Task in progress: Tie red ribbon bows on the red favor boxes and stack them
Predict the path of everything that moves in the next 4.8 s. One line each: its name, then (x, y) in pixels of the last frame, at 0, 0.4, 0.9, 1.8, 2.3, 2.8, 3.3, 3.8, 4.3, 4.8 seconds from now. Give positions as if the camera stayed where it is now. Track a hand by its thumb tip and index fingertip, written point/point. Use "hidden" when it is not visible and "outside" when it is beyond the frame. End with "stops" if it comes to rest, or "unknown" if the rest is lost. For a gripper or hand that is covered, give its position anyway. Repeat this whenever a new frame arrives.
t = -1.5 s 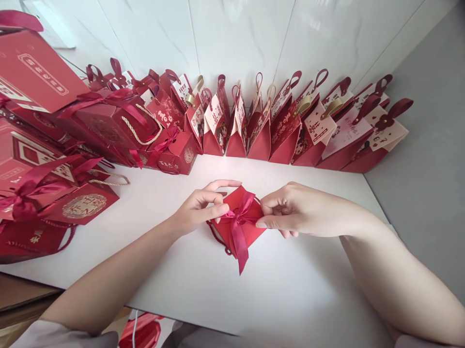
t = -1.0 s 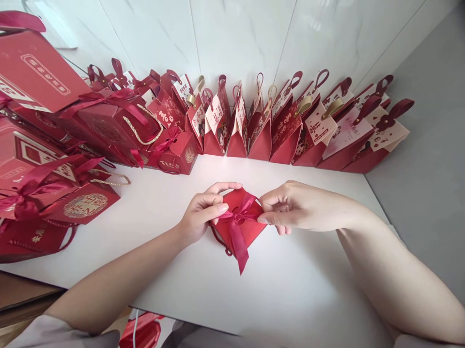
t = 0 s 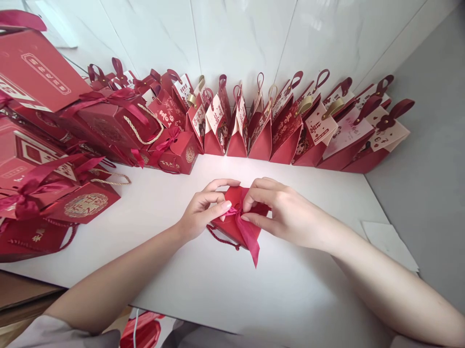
small red favor box with ribbon bow: (238, 217) (235, 215) (239, 216) (238, 215) (230, 215) (228, 218) (230, 217) (230, 217) (228, 217) (234, 216)
left hand: (230, 203)/(222, 222) (227, 195)/(218, 215) (230, 205)/(221, 219) (226, 203)/(215, 216) (220, 196)/(214, 208) (216, 200)/(209, 211) (217, 201)/(208, 211) (215, 200)/(209, 208) (212, 197)/(202, 207) (219, 197)/(207, 211)
right hand: (247, 215)/(248, 215) (249, 209)/(245, 214) (269, 208)/(272, 212) (272, 215)/(268, 210) (278, 187)/(275, 184) (230, 217)/(233, 208) (241, 209)/(241, 205) (245, 210)/(241, 205) (249, 206)/(247, 208) (258, 202)/(258, 210)

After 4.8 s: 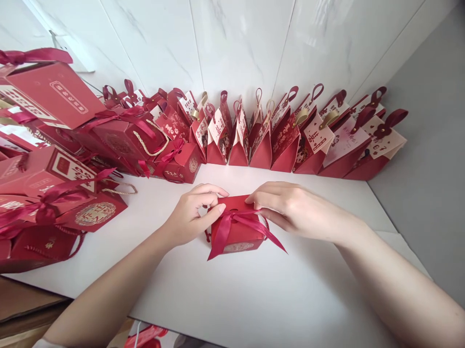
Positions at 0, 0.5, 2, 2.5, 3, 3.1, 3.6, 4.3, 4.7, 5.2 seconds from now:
small red favor box with ribbon bow: (236, 224) (234, 227) (240, 228) (245, 210) (247, 211) (247, 212) (247, 217) (246, 224) (245, 226) (245, 229)
left hand: (222, 205)/(210, 220) (234, 229)/(215, 223) (227, 221)/(203, 232) (233, 215)/(232, 230) (229, 222)/(224, 239) (229, 222)/(225, 239) (231, 236)/(232, 248) (232, 209)/(220, 217) (232, 213)/(231, 197) (233, 220)/(237, 211)
right hand: (259, 210)/(260, 219) (261, 220)/(253, 220) (260, 225)/(266, 231) (259, 214)/(267, 221) (263, 201)/(269, 211) (263, 202)/(271, 212) (259, 206)/(271, 215) (256, 194)/(264, 201) (262, 213)/(264, 208) (262, 222)/(267, 231)

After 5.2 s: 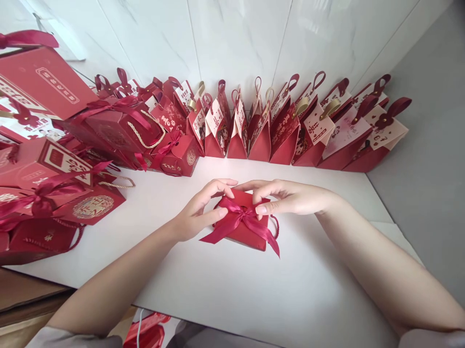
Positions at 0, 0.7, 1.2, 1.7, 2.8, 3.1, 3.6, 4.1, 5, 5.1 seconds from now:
left hand: (231, 211)/(234, 202) (238, 231)/(231, 213) (237, 235)/(231, 221) (236, 235)/(230, 220) (227, 208)/(216, 223) (223, 206)/(211, 220) (239, 230)/(225, 220) (226, 198)/(216, 214) (223, 193)/(213, 209) (223, 197)/(213, 213)
right hand: (259, 212)/(264, 221) (257, 203)/(261, 218) (256, 214)/(267, 229) (259, 210)/(273, 227) (258, 207)/(270, 223) (259, 203)/(269, 221) (247, 188)/(243, 210) (226, 253)/(226, 246) (255, 252)/(262, 249) (264, 219)/(273, 226)

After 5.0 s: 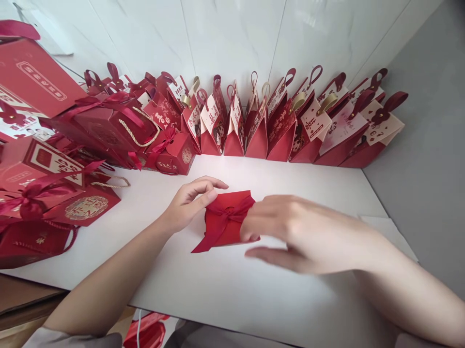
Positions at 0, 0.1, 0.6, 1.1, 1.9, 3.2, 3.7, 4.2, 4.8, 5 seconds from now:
small red favor box with ribbon bow: (230, 218) (232, 218) (231, 218) (229, 218) (235, 233) (253, 239) (266, 198) (239, 178) (229, 172) (228, 172)
left hand: (218, 192)/(209, 208) (219, 196)/(209, 212) (213, 192)/(207, 214) (228, 229)/(210, 208) (239, 232)/(239, 208) (235, 261)/(243, 190) (255, 236)/(229, 173) (233, 195)/(221, 158) (227, 187)/(209, 151) (229, 192)/(208, 151)
right hand: (251, 251)/(258, 249) (260, 218)/(269, 224) (264, 225)/(266, 234) (265, 212)/(268, 219) (240, 217)/(257, 220) unknown

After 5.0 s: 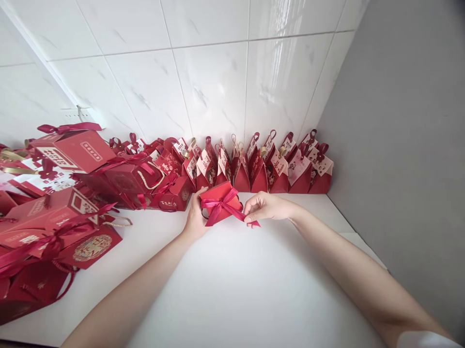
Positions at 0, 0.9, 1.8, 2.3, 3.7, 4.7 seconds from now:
small red favor box with ribbon bow: (221, 204) (231, 210) (228, 197) (227, 199) (224, 206) (225, 203)
left hand: (224, 221)/(206, 189) (226, 229)/(214, 189) (218, 214)/(218, 194) (216, 209)/(218, 197) (208, 200)/(212, 194) (214, 208)/(216, 197)
right hand: (247, 223)/(247, 221) (242, 222)/(238, 187) (242, 208)/(236, 195) (241, 206)/(232, 197) (240, 209)/(238, 208) (239, 209)/(230, 195)

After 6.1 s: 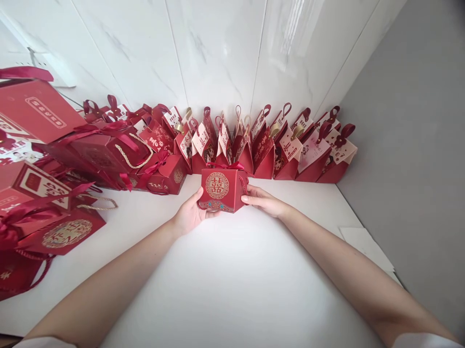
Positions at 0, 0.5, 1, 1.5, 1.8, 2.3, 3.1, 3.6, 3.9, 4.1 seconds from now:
small red favor box with ribbon bow: (222, 189) (224, 185) (224, 188) (220, 190) (220, 190) (220, 190) (222, 185) (228, 200) (227, 196) (226, 197)
left hand: (204, 187)/(218, 189) (203, 187)/(222, 195) (203, 185)/(226, 197) (198, 181)/(224, 202) (199, 182)/(226, 204) (199, 183)/(226, 204) (201, 188)/(225, 193) (222, 226)/(216, 185) (212, 214)/(213, 185) (195, 182)/(203, 191)
right hand: (242, 199)/(231, 191) (245, 189)/(233, 200) (246, 185)/(236, 206) (247, 187)/(243, 208) (246, 190)/(242, 208) (246, 190)/(242, 206) (250, 183)/(241, 200) (260, 171)/(242, 175) (245, 188)/(245, 179) (245, 191)/(246, 182)

